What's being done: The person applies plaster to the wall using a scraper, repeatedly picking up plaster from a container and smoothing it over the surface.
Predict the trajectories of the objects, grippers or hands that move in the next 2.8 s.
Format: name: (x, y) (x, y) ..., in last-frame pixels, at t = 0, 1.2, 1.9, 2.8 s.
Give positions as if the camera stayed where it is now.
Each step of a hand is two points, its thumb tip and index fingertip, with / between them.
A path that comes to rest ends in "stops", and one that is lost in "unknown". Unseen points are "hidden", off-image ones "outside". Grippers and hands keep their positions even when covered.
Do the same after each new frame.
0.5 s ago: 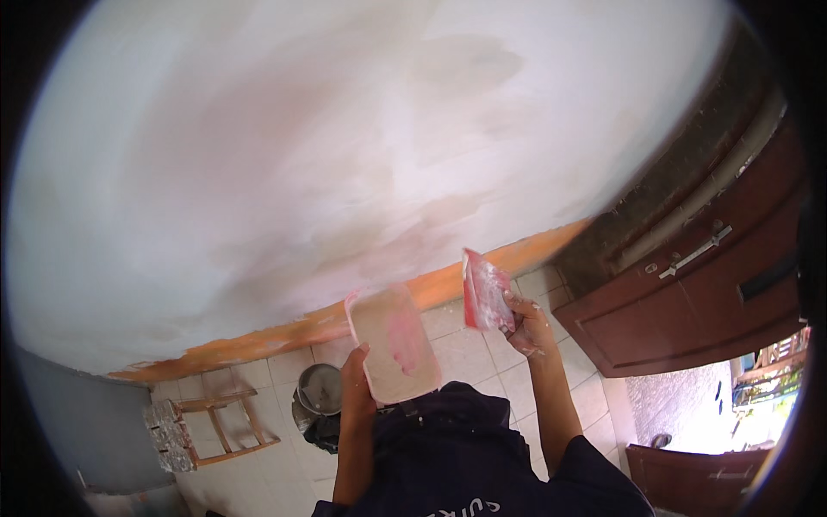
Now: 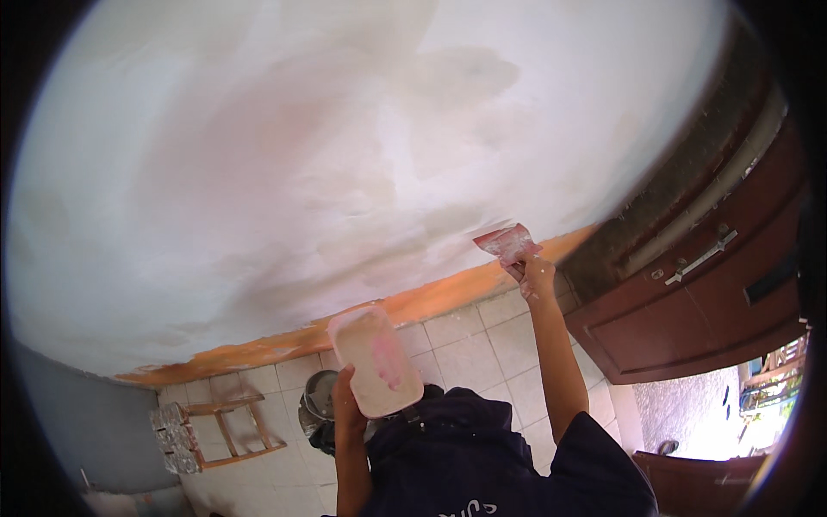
pink rectangular plastic plaster container: (375, 359) (351, 371) stops
red plastic scraper: (509, 247) (524, 199) (539, 173) (521, 217)
left hand: (348, 366)/(366, 360) (325, 380)/(343, 370) stops
right hand: (520, 254)/(516, 251) (535, 194)/(528, 201) (560, 178)/(554, 180) (538, 212)/(534, 219)

